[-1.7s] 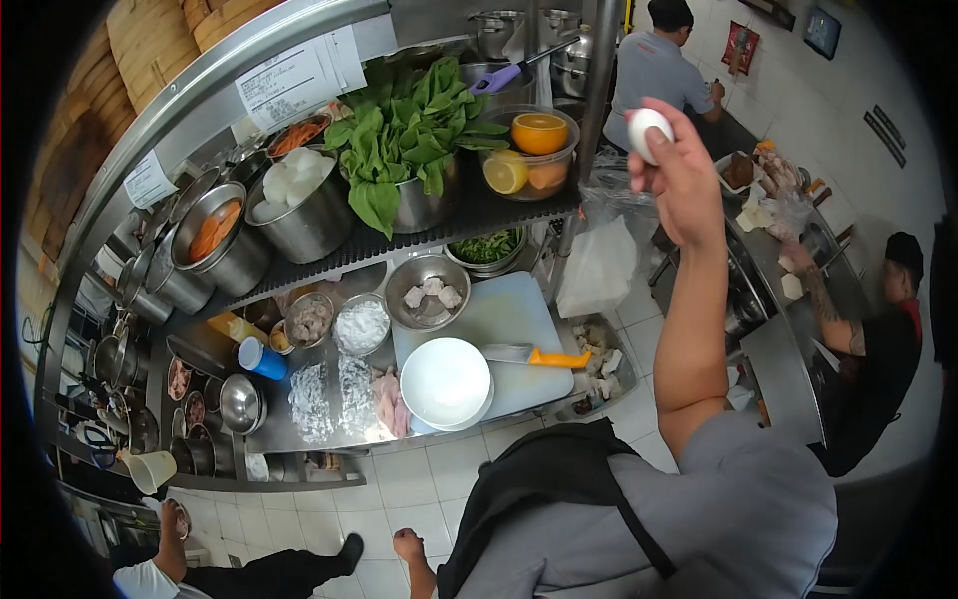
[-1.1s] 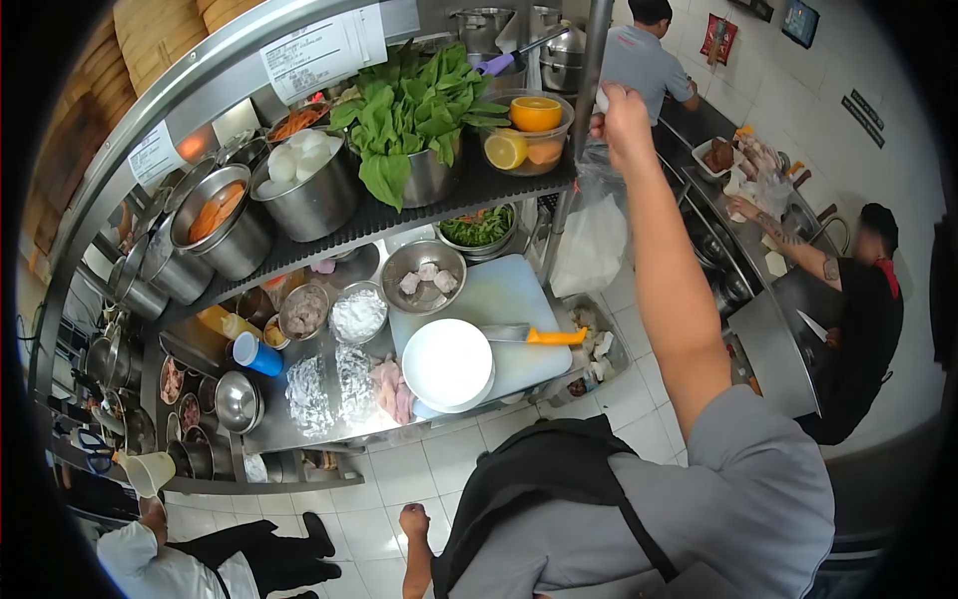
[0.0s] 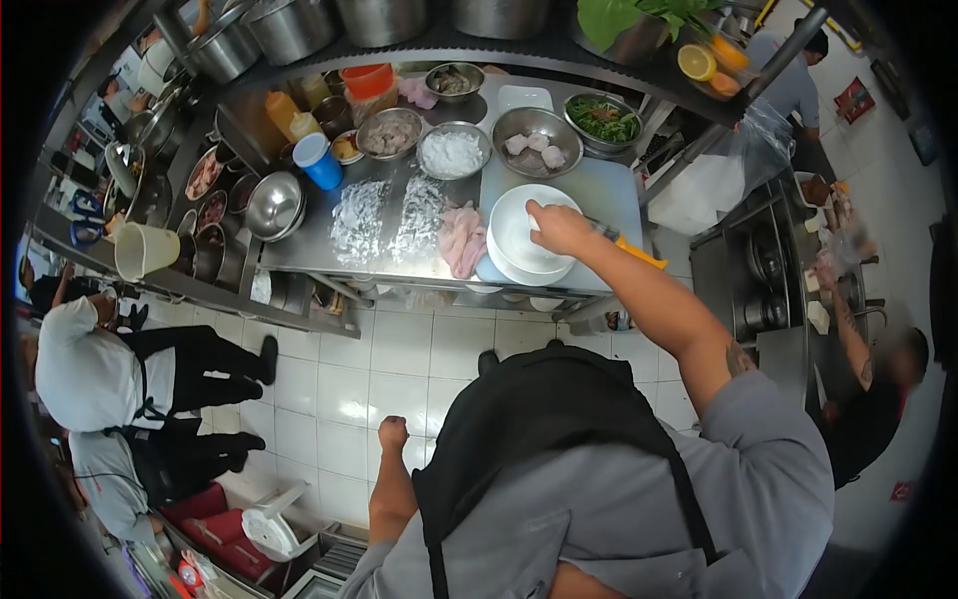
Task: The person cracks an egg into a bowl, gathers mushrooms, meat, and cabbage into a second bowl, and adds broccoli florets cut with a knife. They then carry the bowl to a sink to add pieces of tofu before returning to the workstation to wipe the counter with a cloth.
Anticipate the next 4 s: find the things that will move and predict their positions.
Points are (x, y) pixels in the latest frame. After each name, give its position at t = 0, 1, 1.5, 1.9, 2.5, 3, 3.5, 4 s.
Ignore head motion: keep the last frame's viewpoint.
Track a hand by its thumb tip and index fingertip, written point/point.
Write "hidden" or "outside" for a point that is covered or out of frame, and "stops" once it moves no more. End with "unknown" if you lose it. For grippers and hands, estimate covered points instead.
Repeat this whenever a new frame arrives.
white egg: (534, 222) (562, 207) (717, 272) hidden hidden hidden hidden hidden
white bowl with saucer: (531, 232) (532, 231) (545, 241) (559, 218) (506, 103) (563, 79) hidden hidden
left hand: (400, 418)/(402, 420) (507, 269)/(498, 269) (513, 285)/(509, 277) (508, 260)/(504, 245) (504, 69)/(505, 63) (541, 64)/(544, 61) (545, 76)/(548, 75) (531, 72)/(531, 71)
right hand: (538, 234)/(536, 212) (553, 209)/(553, 195) (710, 275)/(713, 262) (680, 289)/(692, 281) (633, 417)/(644, 415) (562, 465)/(570, 470) (522, 500)/(524, 509) (626, 420)/(640, 429)

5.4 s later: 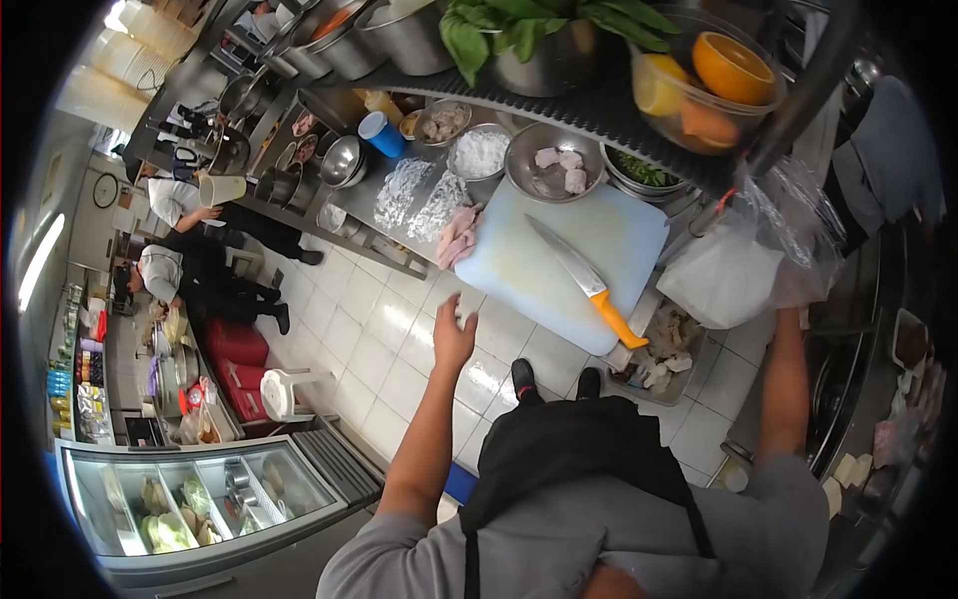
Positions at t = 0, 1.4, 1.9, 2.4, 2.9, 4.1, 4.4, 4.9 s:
steel mixing bowl: (341, 159) (341, 159) (326, 158) (318, 154) (374, 242) (539, 365) (329, 329) (271, 362)
left hand: (474, 316)/(458, 294) (344, 421)/(342, 417) (382, 457)/(385, 459) (347, 404)/(347, 405) (352, 360)/(356, 355) (323, 368)/(327, 361) (298, 333)/(307, 330) (261, 373)/(259, 371)
right hand: (783, 255)/(794, 247) (355, 191)/(361, 194) (336, 146)/(343, 145) (331, 146)/(334, 145) (382, 266)/(395, 245) (540, 385)/(549, 380) (346, 336)/(355, 315) (257, 287)/(259, 278)

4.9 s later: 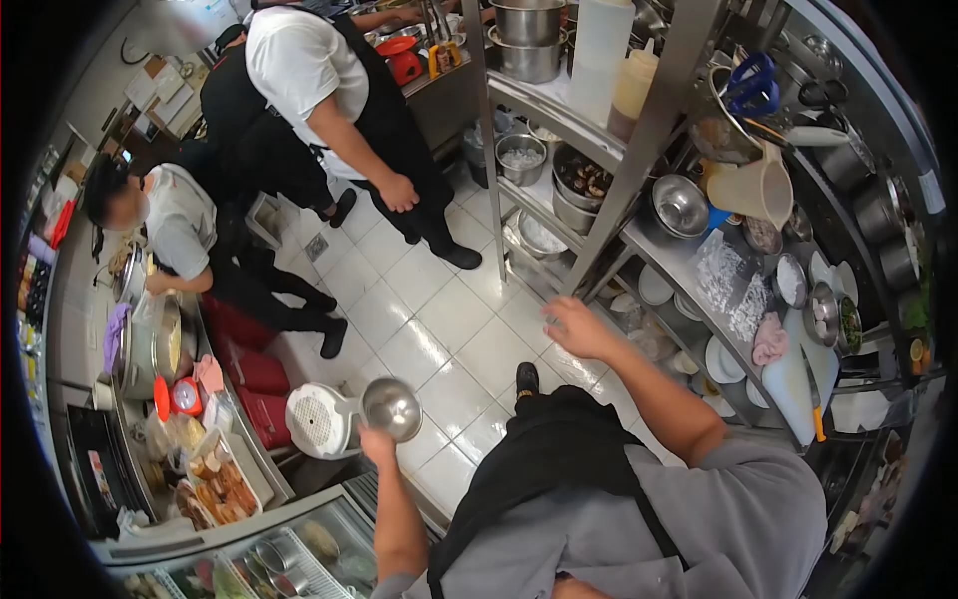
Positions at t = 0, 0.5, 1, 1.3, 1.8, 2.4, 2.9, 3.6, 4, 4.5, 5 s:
steel mixing bowl: (389, 409) (411, 303) (483, 214) (482, 205) (442, 211) (436, 119) (480, 86) (509, 80) (497, 79) (501, 81) (509, 81)
dark mushroom: hidden hidden (584, 172) (470, 224) (447, 215) (438, 131) (478, 101) (508, 98) hidden hidden hidden
dark mushroom: hidden hidden hidden hidden (560, 159) (445, 119) (486, 92) hidden hidden hidden hidden
handful of white squid pieces: hidden hidden hidden hidden hidden hidden (552, 125) (512, 83) (497, 92) (502, 94) (509, 97)
handful of white squid pieces: hidden hidden hidden hidden hidden hidden hidden hidden (548, 129) (563, 117) (516, 72)
left hand: (378, 428)/(368, 420) (394, 322)/(392, 314) (456, 216)/(465, 214) (456, 208)/(465, 210) (416, 218)/(425, 218) (415, 131)/(421, 132) (463, 96)/(466, 102) (497, 87)/(502, 93) (483, 86)/(488, 92) (486, 89)/(491, 95) (497, 88)/(502, 95)
right hand: (548, 331)/(544, 313) (577, 175)/(576, 167) (581, 172)/(591, 167) (571, 163)/(582, 163) (555, 156)/(564, 161) (552, 134)/(557, 132) (554, 119)/(563, 122) (517, 83)/(523, 75) (541, 128)/(551, 128) (559, 114)/(566, 116) (515, 73)/(521, 72)

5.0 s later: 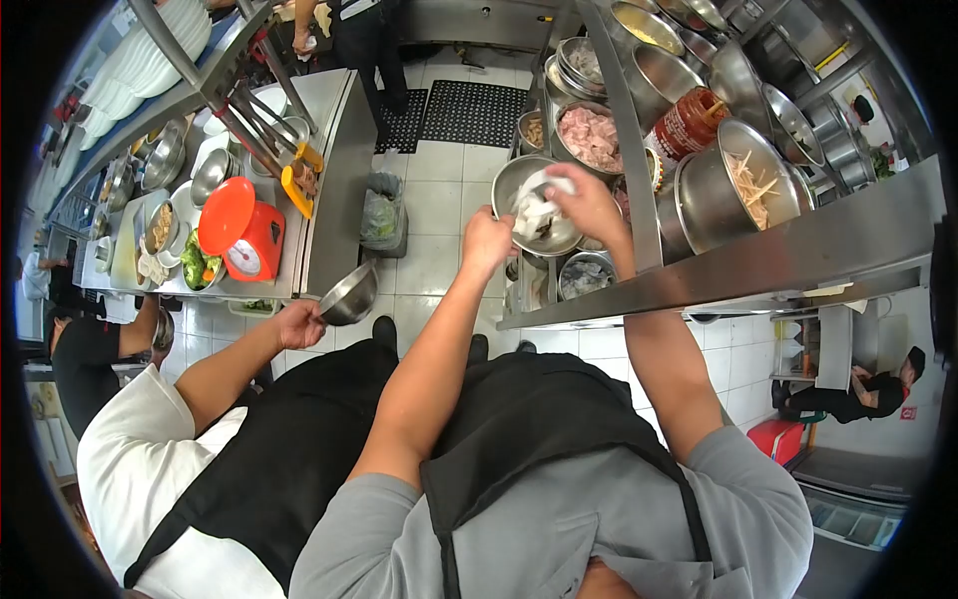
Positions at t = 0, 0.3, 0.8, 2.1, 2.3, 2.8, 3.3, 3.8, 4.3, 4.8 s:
steel mixing bowl: (539, 205) (518, 215) (499, 214) (539, 183) (542, 182) (556, 177) (567, 181) (532, 183) (545, 198) (430, 283)
handful of white squid pieces: (530, 219) (510, 231) (494, 229) (535, 204) (537, 203) (552, 199) (562, 203) (528, 205) (547, 222) (440, 299)
handful of white squid pieces: (542, 184) (498, 209) (482, 209) (513, 173) (515, 172) (528, 171) (541, 170) (508, 172) (520, 188) (408, 285)
raw red meat slices: hidden hidden (631, 201) (530, 179) (533, 178) (543, 174) (561, 178) (528, 179) (543, 196) (428, 283)
left hand: (508, 217)/(506, 216) (488, 234)/(488, 232) (474, 234)/(473, 231) (509, 195)/(509, 197) (509, 194)/(506, 193) (528, 186)/(520, 188) (540, 185)/(533, 190) (500, 194)/(501, 196) (513, 210)/(514, 211) (418, 304)/(416, 305)
right hand: (548, 189)/(547, 179) (572, 188)/(574, 183) (623, 188)/(631, 189) (635, 190)/(640, 191) (648, 181)/(653, 180) (651, 187)/(654, 186) (643, 188)/(647, 186) (641, 195)/(644, 193) (600, 196)/(598, 191) (514, 334)/(513, 319)

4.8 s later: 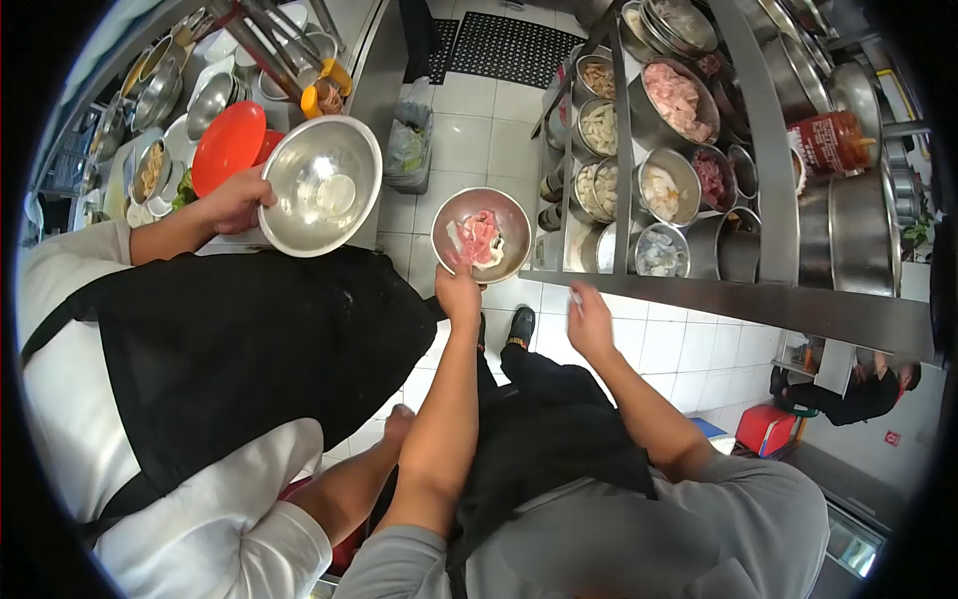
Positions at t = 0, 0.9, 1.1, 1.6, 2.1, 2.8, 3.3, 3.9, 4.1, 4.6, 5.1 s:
steel mixing bowl: (481, 235) (458, 307) (461, 308) (456, 301) (461, 284) (474, 457) (436, 473) (444, 472) (446, 472) (408, 481) (325, 482)
handful of white squid pieces: (489, 255) (468, 323) (472, 324) (466, 317) (474, 298) (490, 458) (452, 466) (460, 465) (462, 464) (424, 475) (336, 477)
handful of white squid pieces: (454, 235) (433, 307) (434, 309) (429, 301) hidden hidden hidden hidden hidden hidden hidden
raw red meat slices: (477, 235) (453, 305) (455, 306) (452, 298) (459, 283) (474, 454) (437, 469) (447, 470) (447, 470) (411, 481) (330, 484)
handful of pale fish cake pieces: (602, 187) (587, 180) (587, 178) (586, 177) (433, 285) (462, 464) (436, 491) (449, 499) (452, 501) (412, 522) (325, 518)
left hand: (465, 260)/(461, 260) (444, 338)/(439, 328) (447, 343)/(441, 333) (441, 330)/(434, 323) (444, 306)/(445, 306) (472, 484)/(463, 473) (449, 499)/(441, 490) (461, 496)/(453, 488) (461, 496)/(454, 487) (413, 500)/(419, 490) (334, 500)/(338, 495)
right hand: (574, 304)/(574, 286) (589, 183)/(599, 180) (586, 182)/(595, 186) (594, 155)/(600, 171) (483, 254)/(480, 255) (610, 305)/(607, 300) (606, 219)/(609, 216) (600, 219)/(603, 216) (603, 232)/(606, 228) (548, 346)/(546, 336) (281, 390)/(280, 373)

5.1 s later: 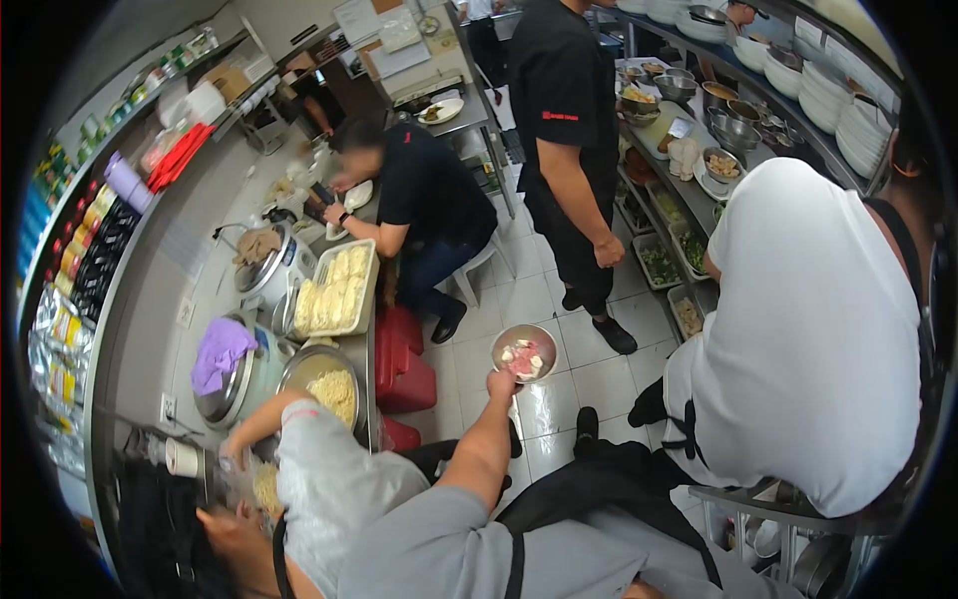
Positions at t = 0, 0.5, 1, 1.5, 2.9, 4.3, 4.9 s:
steel mixing bowl: (524, 353) (478, 321) (497, 246) (520, 172) (535, 158) (569, 138) (564, 139)
handful of white squid pieces: (534, 364) (487, 331) (501, 254) hidden hidden hidden hidden
raw red meat slices: (522, 358) (478, 324) (495, 245) (514, 173) (536, 157) hidden hidden
handful of pale fish cake pieces: (509, 353) (469, 318) (489, 237) (511, 168) (531, 156) hidden hidden
handful of cabbage leaves: hidden hidden hidden hidden (614, 143) (569, 139) (562, 141)
handful of cabbage leaves: hidden hidden hidden hidden hidden (615, 146) (566, 136)
left hand: (507, 364)/(507, 368) (465, 338)/(467, 333) (480, 247)/(483, 248) (503, 176)/(506, 179) (523, 156)/(524, 157) (557, 138)/(560, 140) (551, 138)/(553, 141)
right hand: (690, 294)/(693, 291) (734, 264)/(739, 269) (622, 400)/(630, 406) (506, 158)/(513, 160) (609, 143)/(620, 137) (606, 145)/(618, 147) (612, 144)/(619, 146)

